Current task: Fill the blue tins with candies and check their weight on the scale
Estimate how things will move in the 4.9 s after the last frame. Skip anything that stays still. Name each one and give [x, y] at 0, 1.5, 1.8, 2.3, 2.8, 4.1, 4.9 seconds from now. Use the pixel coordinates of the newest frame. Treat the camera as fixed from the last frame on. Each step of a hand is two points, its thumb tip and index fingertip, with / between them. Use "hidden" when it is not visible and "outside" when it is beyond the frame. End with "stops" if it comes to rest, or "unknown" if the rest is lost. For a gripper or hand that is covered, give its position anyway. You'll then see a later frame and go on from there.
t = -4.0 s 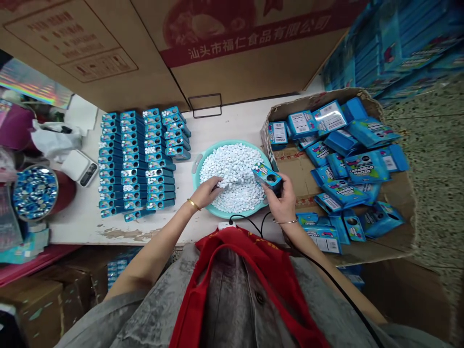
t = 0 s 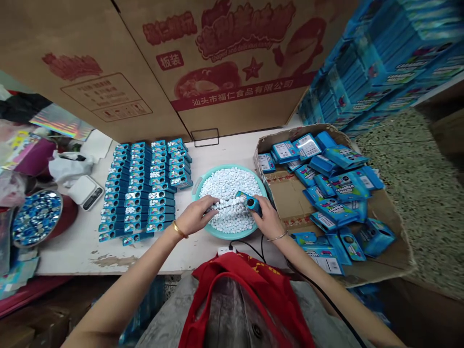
metal scoop: [228, 203] [226, 203] [229, 207] [227, 200] [226, 209] [219, 192] [228, 203]
left hand: [218, 211]/[221, 205] [216, 209]/[219, 201] [218, 212]/[223, 207] [211, 207]/[214, 206] [225, 215]/[229, 210] [206, 199]/[209, 198] [218, 209]/[220, 203]
right hand: [253, 210]/[250, 198] [253, 210]/[256, 200] [246, 213]/[243, 201] [246, 213]/[246, 201] [241, 203]/[244, 199] [246, 209]/[245, 198] [255, 209]/[260, 198]

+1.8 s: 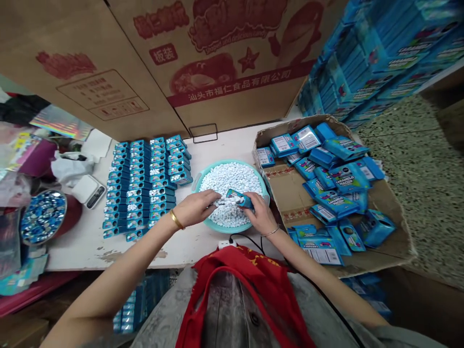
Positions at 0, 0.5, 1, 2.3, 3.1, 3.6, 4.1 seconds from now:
metal scoop: [226, 201] [225, 194] [226, 204] [217, 187] [227, 198] [234, 197] [242, 187]
blue candy tin: [239, 199] [243, 201] [241, 197] [240, 196] [255, 195] [241, 200] [233, 198]
left hand: [216, 206]/[221, 201] [209, 202]/[212, 201] [224, 210]/[228, 205] [204, 194]/[207, 193] [217, 203]/[218, 198] [218, 199]/[223, 200] [233, 204]/[235, 189]
right hand: [244, 206]/[241, 195] [244, 207]/[244, 195] [239, 197]/[242, 193] [244, 203]/[243, 192] [253, 202]/[258, 192] [243, 206]/[240, 195] [235, 205]/[236, 193]

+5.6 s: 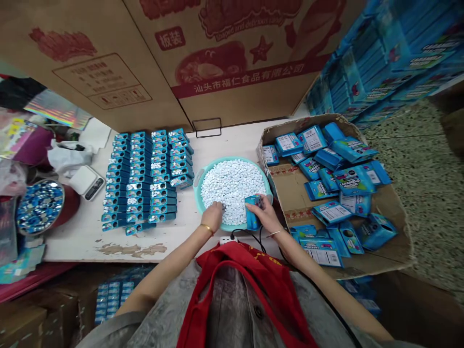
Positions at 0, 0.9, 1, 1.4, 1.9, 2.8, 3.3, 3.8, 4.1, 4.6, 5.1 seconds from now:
metal scoop: [223, 206] [228, 191] [226, 192] [234, 196] [213, 189] [234, 195] [218, 190] [228, 198] [232, 194] [239, 195] [218, 187]
blue candy tin: [252, 212] [255, 197] [253, 195] [244, 197] [253, 193] [249, 195] [251, 194] [260, 190] [260, 190] [244, 197] [257, 191]
left hand: [221, 211]/[222, 210] [220, 197]/[221, 192] [219, 199]/[220, 193] [221, 200]/[225, 199] [205, 194]/[208, 193] [221, 201]/[222, 198] [207, 197]/[209, 196] [229, 202]/[231, 198] [221, 201]/[222, 196] [224, 196]/[228, 196] [212, 192]/[216, 192]
right hand: [248, 203]/[254, 196] [254, 202]/[261, 192] [252, 201]/[258, 191] [248, 204]/[247, 195] [253, 200]/[257, 190] [254, 203]/[251, 192] [256, 203]/[255, 191] [259, 199]/[266, 188] [260, 199]/[264, 188] [249, 204]/[244, 192] [258, 201]/[262, 190]

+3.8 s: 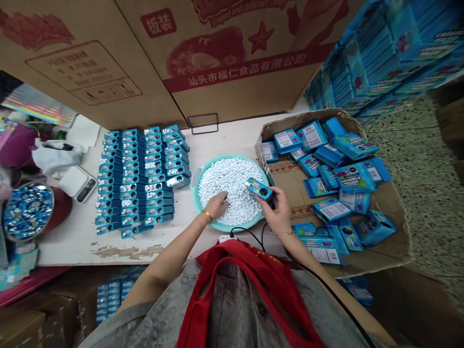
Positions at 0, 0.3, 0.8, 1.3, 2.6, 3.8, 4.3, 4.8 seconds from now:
metal scoop: [226, 198] [230, 195] [238, 198] [216, 187] [247, 197] [174, 194] [186, 193] [223, 201]
blue candy tin: [260, 190] [259, 191] [242, 199] [256, 192] [249, 199] [176, 203] [176, 188] [176, 188]
blue candy tin: [331, 210] [331, 210] [331, 210] [331, 210] [331, 210] [323, 205] [346, 197] [284, 218]
left hand: [227, 202]/[229, 198] [219, 203]/[220, 198] [223, 201]/[227, 200] [209, 193]/[213, 193] [232, 199]/[242, 192] [175, 206]/[171, 202] [182, 204]/[183, 196] [222, 208]/[226, 205]
right hand: [258, 200]/[266, 189] [260, 200]/[263, 189] [248, 206]/[243, 194] [258, 202]/[261, 191] [250, 206]/[247, 193] [311, 205]/[325, 205] [375, 203]/[349, 188] [316, 215]/[282, 204]

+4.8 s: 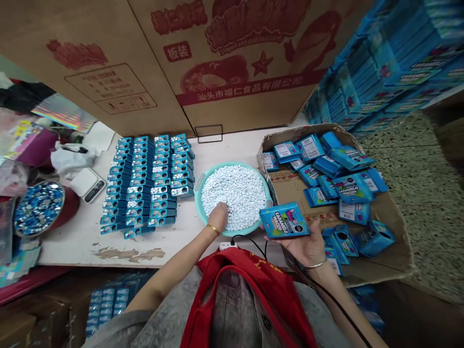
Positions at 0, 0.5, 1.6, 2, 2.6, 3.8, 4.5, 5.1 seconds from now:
metal scoop: [225, 205] [229, 203] [239, 197] [212, 192] [231, 199] [215, 202] [229, 200] [241, 201]
blue candy tin: [284, 220] [274, 216] [247, 201] [254, 198] [263, 200] [254, 201] [259, 200] [249, 203]
left hand: [225, 212]/[228, 210] [228, 209]/[230, 205] [227, 201]/[233, 202] [202, 196]/[208, 196] [221, 204]/[224, 198] [209, 205]/[211, 203] [218, 205]/[221, 200] [227, 202]/[229, 205]
right hand: [314, 218]/[283, 208] [266, 222]/[267, 213] [254, 209]/[251, 198] [257, 206]/[259, 197] [259, 207]/[267, 200] [259, 210]/[258, 199] [257, 207]/[262, 199] [254, 211]/[251, 200]

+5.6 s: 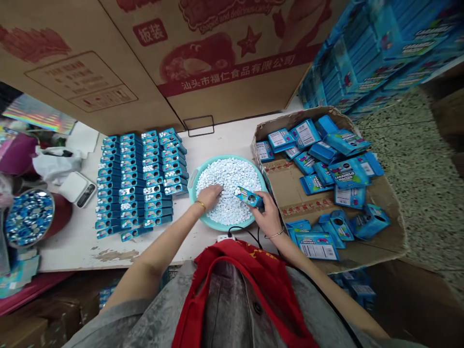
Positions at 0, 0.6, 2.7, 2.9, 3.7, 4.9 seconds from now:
metal scoop: [221, 189] [220, 195] [176, 196] [199, 213] [224, 198] [234, 199]
blue candy tin: [249, 197] [253, 198] [176, 204] stops
blue candy tin: [370, 222] [370, 222] [355, 224] [343, 229] [282, 251] [238, 203]
left hand: [216, 194]/[220, 192] [212, 199]/[214, 193] [174, 206]/[170, 195] [190, 221]/[192, 216] [225, 203]/[227, 200] [219, 203]/[221, 204]
right hand: [253, 205]/[253, 195] [252, 204]/[256, 196] [339, 212]/[332, 208] unknown

